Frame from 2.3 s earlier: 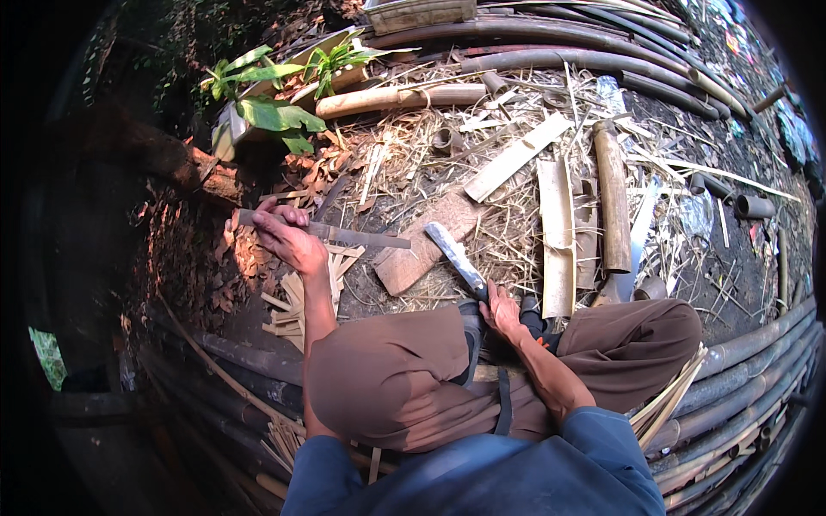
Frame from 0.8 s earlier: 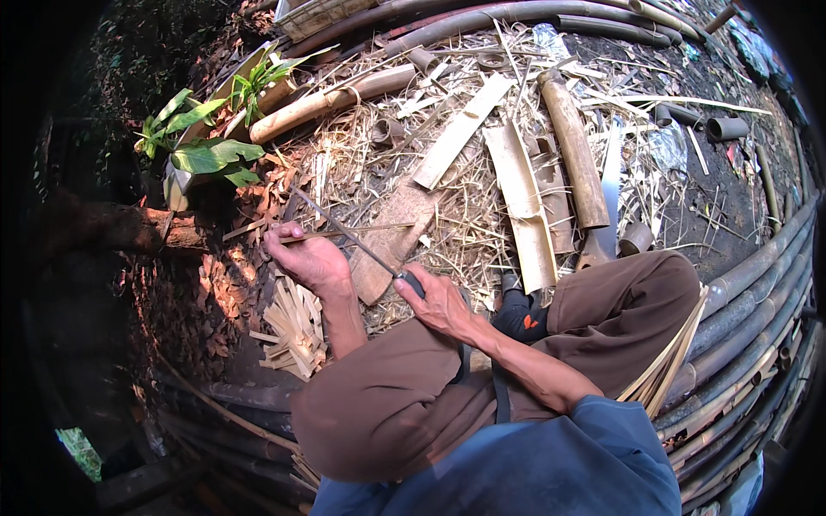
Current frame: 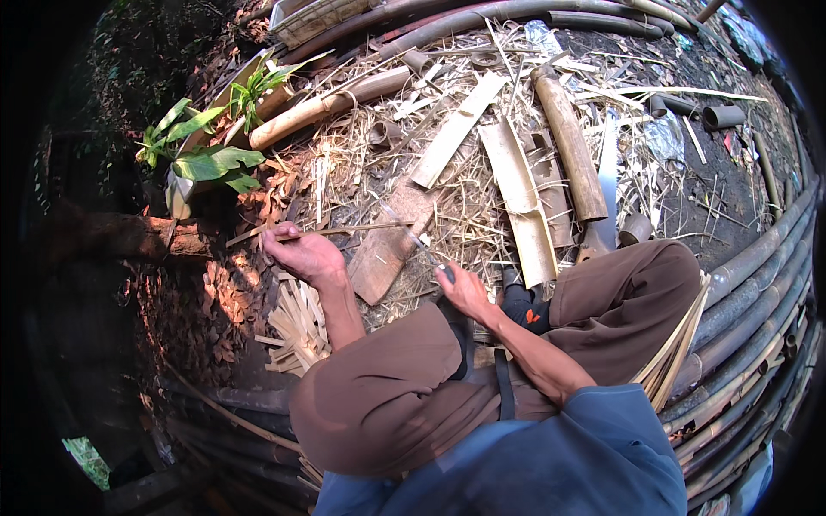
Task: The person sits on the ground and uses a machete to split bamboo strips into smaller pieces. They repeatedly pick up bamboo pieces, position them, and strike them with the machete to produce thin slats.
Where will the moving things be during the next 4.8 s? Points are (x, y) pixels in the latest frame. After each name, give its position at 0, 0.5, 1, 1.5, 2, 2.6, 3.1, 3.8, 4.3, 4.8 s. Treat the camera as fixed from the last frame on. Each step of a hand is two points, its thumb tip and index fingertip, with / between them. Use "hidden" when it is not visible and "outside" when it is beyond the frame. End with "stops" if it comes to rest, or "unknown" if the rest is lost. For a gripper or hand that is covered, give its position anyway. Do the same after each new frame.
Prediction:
machete with black handle: (416, 239) (379, 246) (389, 247) (382, 249) (435, 235) (443, 235) (429, 244) (426, 240) (358, 250) (419, 233)
thin bamboo strip: (346, 228) (344, 228) (343, 226) (350, 232) (350, 221) (334, 209) (336, 221) (345, 225) (344, 231) (333, 227)
left hand: (264, 228)/(281, 231) (260, 235)/(284, 236) (259, 228)/(282, 234) (271, 243)/(282, 240) (303, 212)/(299, 213) (329, 213)/(339, 208) (256, 213)/(273, 203) (260, 225)/(272, 219) (265, 233)/(281, 236) (263, 215)/(276, 213)
right hand: (442, 268)/(451, 268) (407, 279)/(414, 276) (430, 277)/(440, 276) (415, 281)/(422, 274) (451, 268)/(462, 272) (454, 264)/(460, 273) (442, 271)/(450, 271) (440, 269)/(448, 275) (408, 282)/(417, 279) (436, 257)/(444, 258)

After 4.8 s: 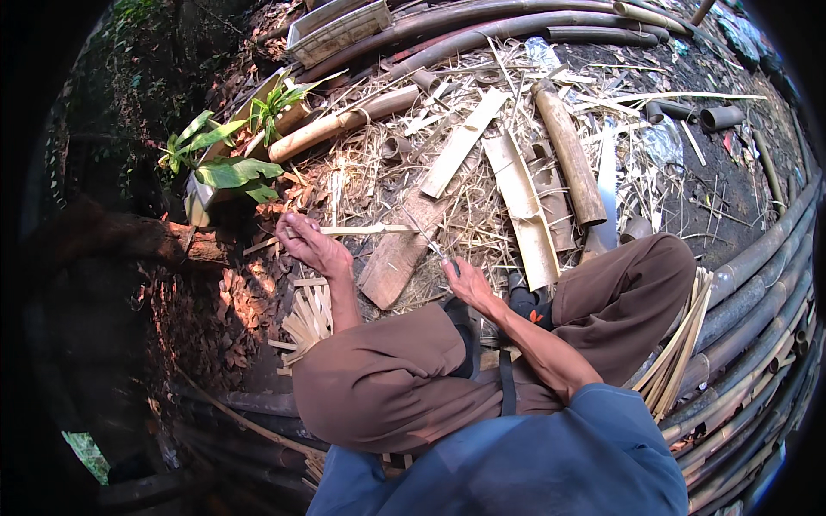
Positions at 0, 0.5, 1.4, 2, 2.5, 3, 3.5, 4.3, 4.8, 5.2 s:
machete with black handle: (429, 241) (376, 246) (410, 247) (363, 250) (363, 256) (406, 240) (436, 245) (448, 244) (450, 222) (442, 238)
thin bamboo strip: (348, 230) (360, 235) (364, 234) (363, 241) (365, 240) (364, 238) (363, 238) (362, 246) (351, 220) (343, 229)
left hand: (285, 217)/(297, 216) (299, 233)/(315, 236) (294, 237)/(313, 241) (287, 246)/(313, 254) (285, 251)/(312, 260) (283, 251)/(312, 256) (280, 250)/(307, 258) (367, 236)/(373, 232) (349, 214)/(345, 208) (297, 218)/(305, 215)
right hand: (445, 263)/(453, 265) (405, 276)/(414, 272) (437, 273)/(446, 275) (404, 279)/(416, 277) (403, 285)/(414, 282) (422, 272)/(433, 273) (448, 270)/(459, 275) (465, 269)/(471, 278) (469, 262)/(477, 271) (464, 277)/(474, 275)

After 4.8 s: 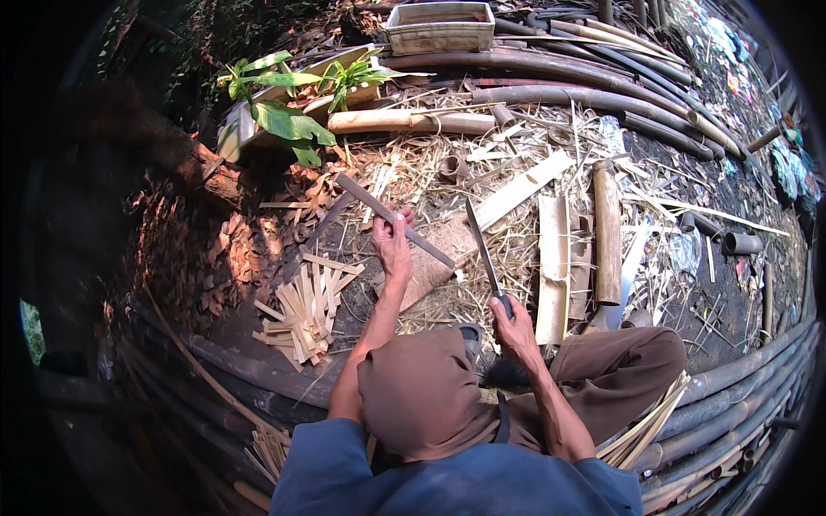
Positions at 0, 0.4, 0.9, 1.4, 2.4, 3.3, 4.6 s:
machete with black handle: (487, 258) (475, 270) (459, 274) (450, 271) (470, 277) (437, 267) (462, 278)
thin bamboo strip: (395, 221) (390, 228) (399, 248) (398, 253) (377, 219) (384, 248) (393, 248)
left hand: (397, 214)/(392, 207) (350, 199)/(357, 199) (358, 230)/(364, 237) (356, 238)/(361, 245) (380, 225)/(389, 217) (344, 228)/(355, 238) (356, 227)/(365, 236)
right hand: (492, 300)/(494, 310) (484, 313)/(490, 313) (467, 307)/(471, 313) (465, 306)/(469, 308) (477, 306)/(474, 323) (455, 302)/(458, 309) (465, 307)/(472, 314)

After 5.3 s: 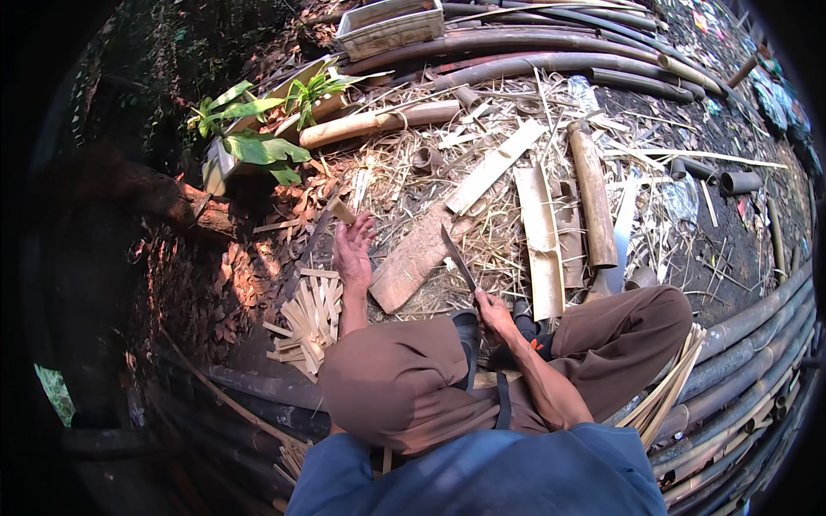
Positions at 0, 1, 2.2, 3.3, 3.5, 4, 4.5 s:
machete with black handle: (461, 263) (432, 202) (429, 200) (444, 195) (456, 178) (499, 152) (504, 153)
thin bamboo strip: (346, 217) (412, 221) hidden (435, 221) (443, 204) (482, 166) (488, 163)
left hand: (347, 224)/(351, 213) (400, 210)/(423, 221) (270, 101)/(296, 83) (443, 171)/(430, 159) (460, 165)/(449, 153) (506, 138)/(496, 132) (513, 132)/(506, 131)
right hand: (475, 289)/(475, 305) (467, 260)/(461, 242) (462, 268)/(459, 241) (459, 235)/(464, 224) (476, 230)/(485, 224) (515, 199)/(518, 193) (520, 198)/(523, 194)

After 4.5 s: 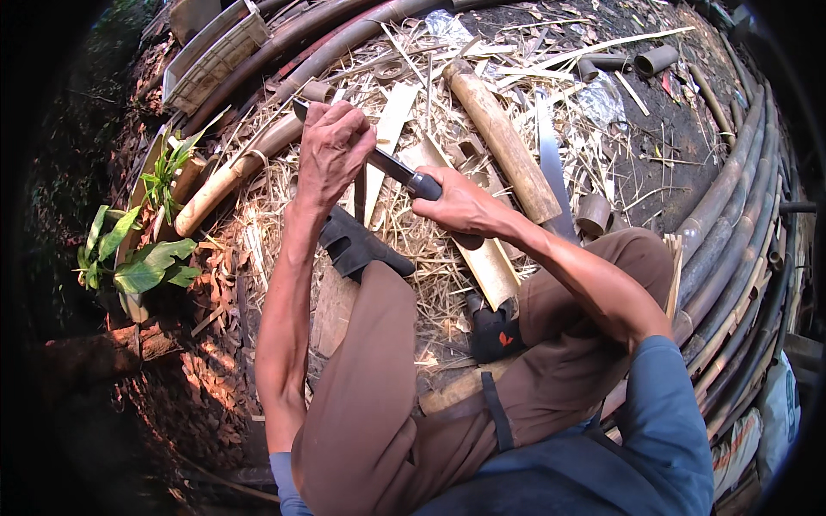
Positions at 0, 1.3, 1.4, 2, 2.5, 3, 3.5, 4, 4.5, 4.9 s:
machete with black handle: (377, 156) (313, 339) (308, 346) (295, 342) (313, 324) (280, 342) (314, 316) (305, 342) (327, 319) (304, 333)
thin bamboo strip: (360, 187) (294, 334) (301, 339) (310, 334) (308, 341) (307, 340) (311, 337) (313, 344) (303, 342) (301, 340)
left hand: (376, 130)/(365, 134) (234, 356)/(250, 348) (245, 366)/(267, 356) (259, 371)/(276, 358) (260, 377)/(287, 363) (252, 387)/(278, 370) (265, 382)/(293, 367) (266, 391)/(293, 375) (251, 390)/(276, 375) (245, 389)/(272, 374)
right hand: (420, 204)/(421, 193) (354, 370)/(373, 358) (359, 378)/(375, 367) (354, 377)/(365, 363) (356, 359)/(370, 351) (354, 369)/(359, 354) (361, 349)/(372, 339) (360, 352)/(368, 340) (356, 352)/(370, 342) (357, 360)/(369, 348)

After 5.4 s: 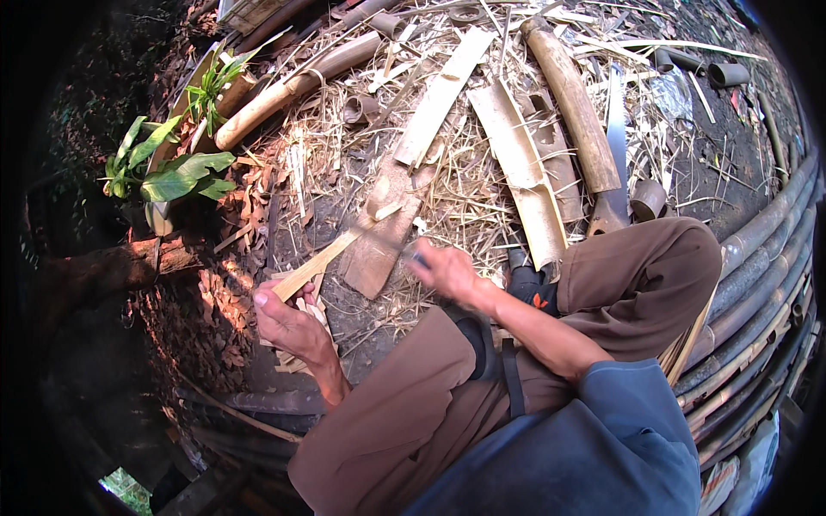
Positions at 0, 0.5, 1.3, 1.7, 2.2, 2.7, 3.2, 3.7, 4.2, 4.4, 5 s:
machete with black handle: (385, 240) (408, 217) (427, 227) (432, 219) (426, 227) (425, 202) (424, 195) (454, 214) (451, 234) (444, 232) (460, 162)
thin bamboo strip: (334, 249) (329, 249) (324, 247) (309, 243) (309, 251) (298, 372) (361, 481) hidden hidden hidden hidden
wide split bamboo slab: (441, 95) (441, 95) (441, 95) (441, 95) (441, 95) (441, 95) (441, 95) (441, 95) (442, 89) (426, 84) (328, 167)
left hand: (253, 295)/(288, 284) (250, 298)/(283, 286) (236, 291)/(257, 271) (226, 283)/(252, 258) (310, 235)/(305, 225) (278, 374)/(285, 369) (361, 480)/(354, 482) (320, 358)/(314, 352) (436, 139)/(429, 131) (411, 133)/(408, 131) (315, 147)/(300, 138)
right hand: (410, 262)/(424, 254) (432, 250)/(445, 250) (449, 255)/(462, 252) (459, 244)/(469, 253) (459, 260)/(464, 244) (466, 246)/(471, 244) (470, 240)/(476, 243) (472, 250)/(482, 248) (468, 276)/(477, 256) (472, 267)/(482, 255) (479, 233)/(482, 213)

